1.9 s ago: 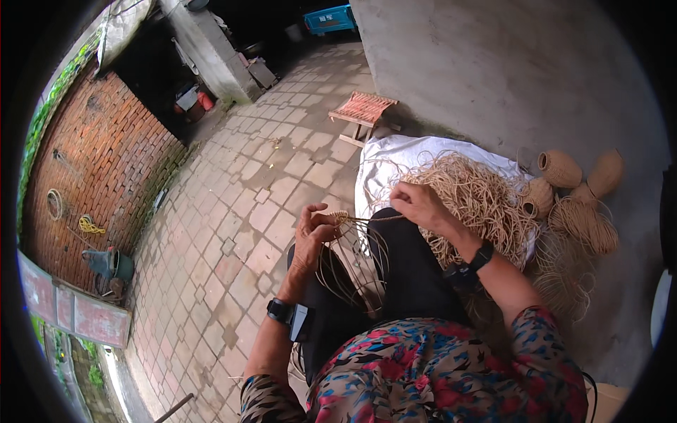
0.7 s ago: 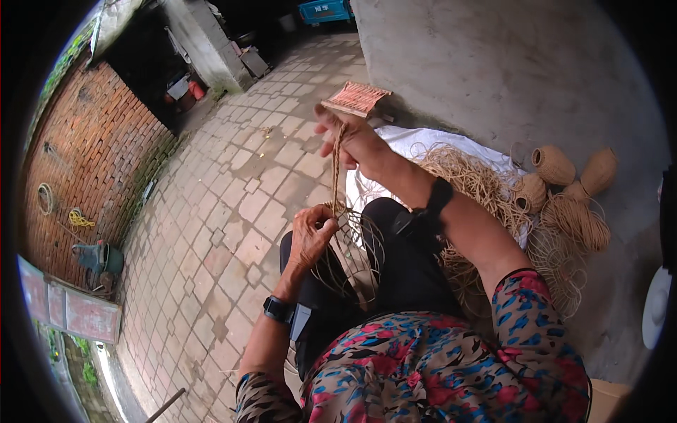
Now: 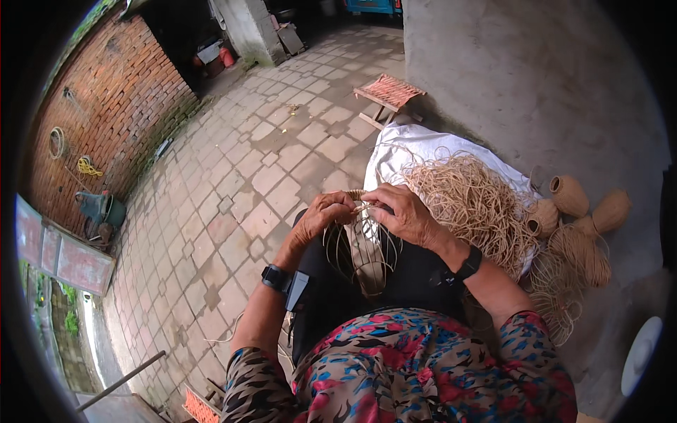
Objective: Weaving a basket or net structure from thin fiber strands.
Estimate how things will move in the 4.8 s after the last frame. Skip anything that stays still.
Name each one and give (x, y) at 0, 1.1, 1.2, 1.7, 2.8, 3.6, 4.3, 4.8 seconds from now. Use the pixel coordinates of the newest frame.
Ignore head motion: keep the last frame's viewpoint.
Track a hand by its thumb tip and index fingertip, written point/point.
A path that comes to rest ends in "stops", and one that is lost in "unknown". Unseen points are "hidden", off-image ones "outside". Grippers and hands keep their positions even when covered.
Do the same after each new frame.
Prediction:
twisted fiber weaving strand: (365, 206) (368, 208) (372, 213) (364, 215) (366, 214) (408, 203) (363, 210) (364, 176)
left hand: (346, 209)/(348, 216) (355, 215)/(352, 210) (357, 209)/(358, 206) (357, 203)/(363, 204) (357, 226)/(356, 210) (357, 209)/(359, 195) (357, 208)/(356, 205) (353, 207)/(354, 212)
right hand: (375, 213)/(369, 199) (377, 212)/(379, 208) (381, 223)/(381, 218) (369, 228)/(370, 225) (368, 235)/(378, 238) (468, 188)/(474, 184) (375, 215)/(377, 212) (366, 153)/(367, 147)

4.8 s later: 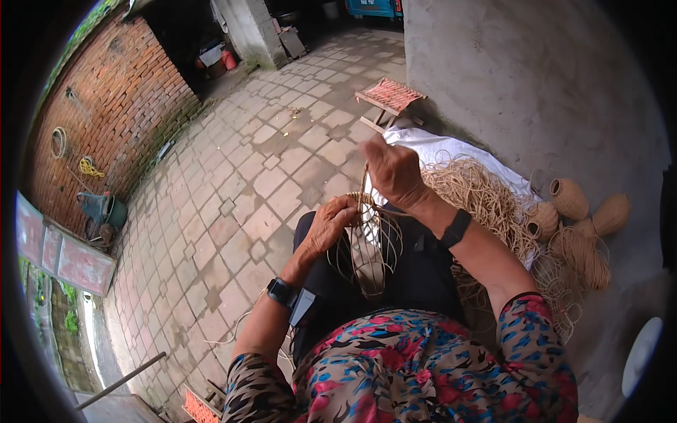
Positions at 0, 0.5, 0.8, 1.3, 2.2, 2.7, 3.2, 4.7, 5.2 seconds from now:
twisted fiber weaving strand: (365, 180) (407, 222) (410, 212) (374, 206) (389, 190) (379, 213) (410, 222) (379, 207) (377, 208)
left hand: (354, 210)/(355, 214) (362, 211)/(357, 216) (357, 214)/(354, 207) (363, 207)/(353, 195) (351, 224)/(351, 211) (355, 224)/(353, 214) (362, 203)/(360, 213) (363, 212)/(356, 210) (369, 207)/(364, 206)
right hand: (367, 157)/(367, 151) (492, 161)/(500, 140) (439, 222)/(438, 206) (383, 211)/(383, 208) (405, 198)/(385, 218) (402, 212)/(393, 230) (471, 220)/(476, 238) (382, 211)/(387, 202) (370, 234)/(370, 224)

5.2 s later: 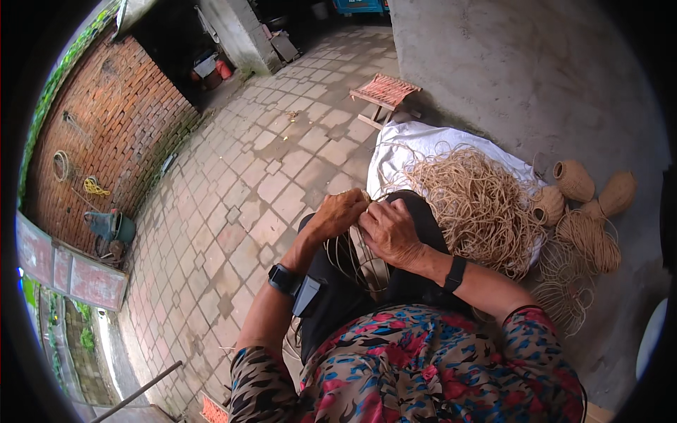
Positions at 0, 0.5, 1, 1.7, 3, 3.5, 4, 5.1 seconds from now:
partly woven fiber basket: (358, 235) (362, 234) (366, 231) (365, 230) (373, 232) (374, 231) (366, 231) (362, 238)
twisted fiber weaving strand: (372, 206) (371, 210) (413, 211) (390, 209) (416, 180) (417, 181) (387, 197) (376, 189)
left hand: (365, 205)/(361, 205) (364, 212)/(361, 206) (367, 218)/(361, 205) (362, 202)/(354, 183) (361, 209)/(360, 202) (362, 211)/(364, 199) (366, 213)/(367, 198) (362, 229)/(362, 220)
right hand: (367, 232)/(366, 223) (372, 220)/(375, 214) (473, 217)/(467, 206) (407, 207)/(407, 200) (389, 196)/(388, 193) (379, 197)/(376, 198) (380, 234)/(383, 219) (377, 231)/(375, 244)

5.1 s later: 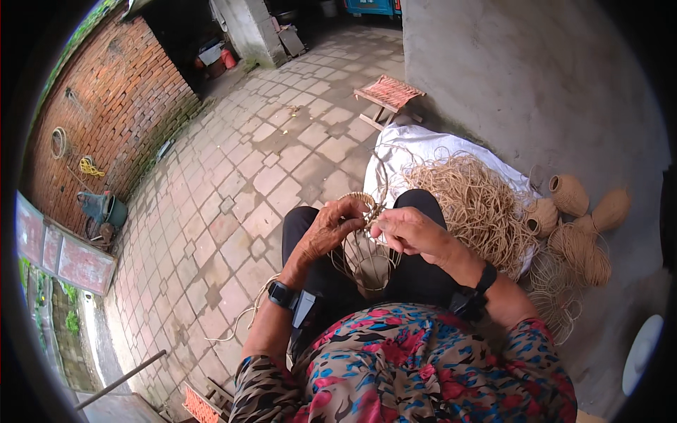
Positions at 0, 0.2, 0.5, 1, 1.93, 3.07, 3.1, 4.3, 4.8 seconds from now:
twisted fiber weaving strand: (382, 185) (384, 200) (388, 226) (405, 227) (411, 199) (402, 185) (399, 188) (398, 204) (413, 214)
left hand: (364, 224)/(364, 216) (370, 226)/(367, 209) (366, 221)/(368, 206) (361, 210)/(358, 191) (358, 210)/(354, 207) (362, 222)/(367, 206) (364, 222)/(370, 205) (367, 227)/(369, 211) (373, 221)/(371, 209)
right hand: (380, 226)/(377, 239) (389, 211)/(386, 221) (411, 228)/(411, 241) (405, 207)/(412, 206) (395, 222)/(383, 239) (382, 220)/(387, 216) (384, 222)/(390, 218) (380, 233)/(381, 228) (456, 223)/(454, 217)

